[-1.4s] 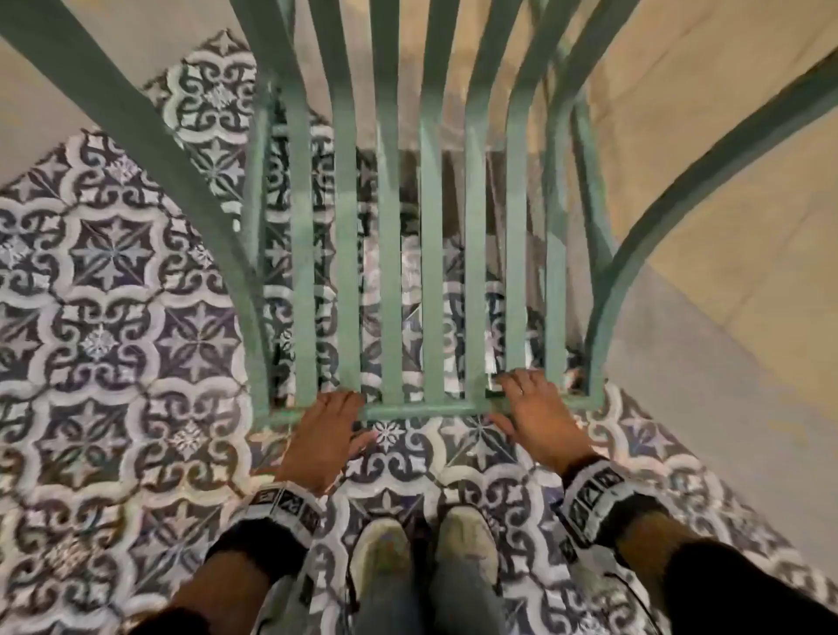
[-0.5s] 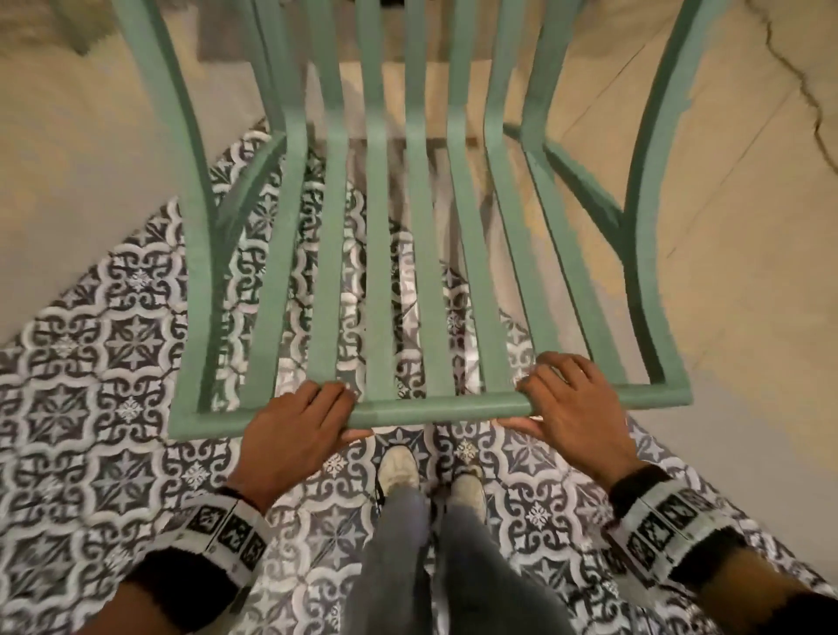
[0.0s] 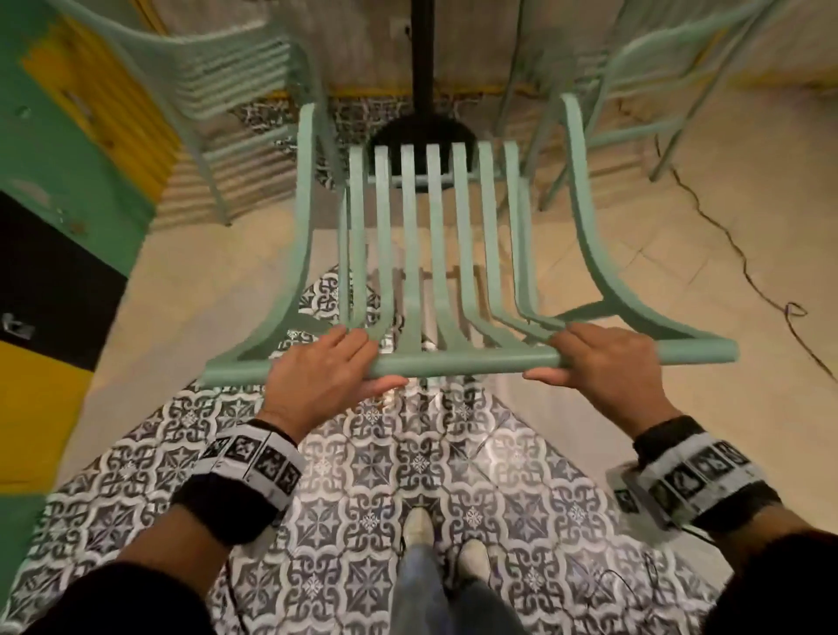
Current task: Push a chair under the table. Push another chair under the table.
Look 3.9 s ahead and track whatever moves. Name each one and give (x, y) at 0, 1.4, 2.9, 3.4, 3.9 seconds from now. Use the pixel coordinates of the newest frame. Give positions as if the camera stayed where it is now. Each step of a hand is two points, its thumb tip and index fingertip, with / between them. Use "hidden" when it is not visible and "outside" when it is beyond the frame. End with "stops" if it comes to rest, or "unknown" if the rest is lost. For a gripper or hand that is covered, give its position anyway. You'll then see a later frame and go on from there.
green slatted armchair: (439, 268) (437, 30) (382, 230) stops
green slatted armchair: (628, 72) (628, 72) (628, 72) (628, 72) (640, 49)
left hand: (403, 373)/(361, 359) (397, 49)/(353, 85) unknown
right hand: (522, 359)/(564, 358) (499, 49)/(541, 75) unknown

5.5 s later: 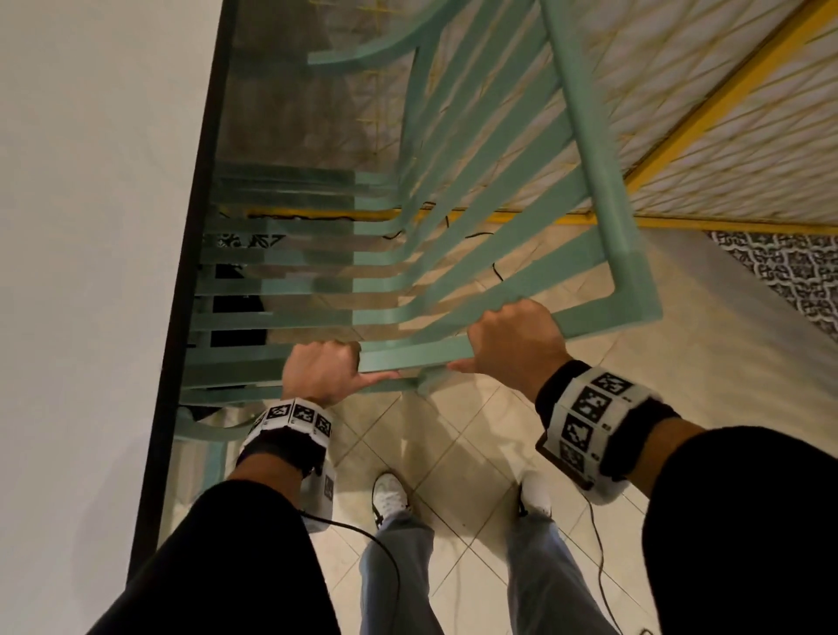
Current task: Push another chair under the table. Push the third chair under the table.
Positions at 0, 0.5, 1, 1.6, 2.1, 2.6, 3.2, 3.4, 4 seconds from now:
green slatted armchair: (399, 242) (413, 230) stops
left hand: (399, 368)/(352, 369) (390, 442)/(353, 394) unknown
right hand: (439, 390)/(497, 366) (455, 389)/(484, 335) unknown

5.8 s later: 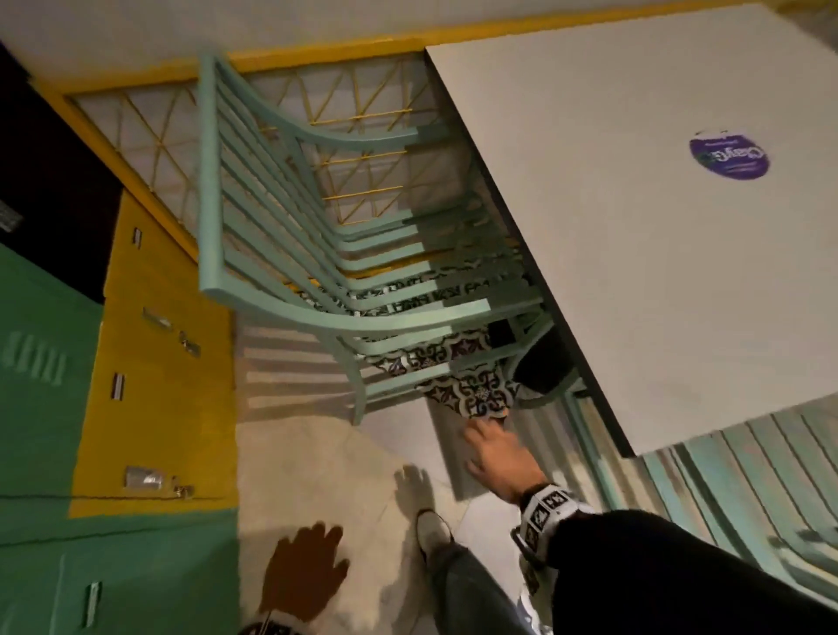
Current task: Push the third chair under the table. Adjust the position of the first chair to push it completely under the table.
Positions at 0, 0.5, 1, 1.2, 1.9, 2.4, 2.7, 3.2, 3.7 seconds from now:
green slatted armchair: (733, 498) (733, 498) (733, 498) (733, 498) outside outside outside outside outside

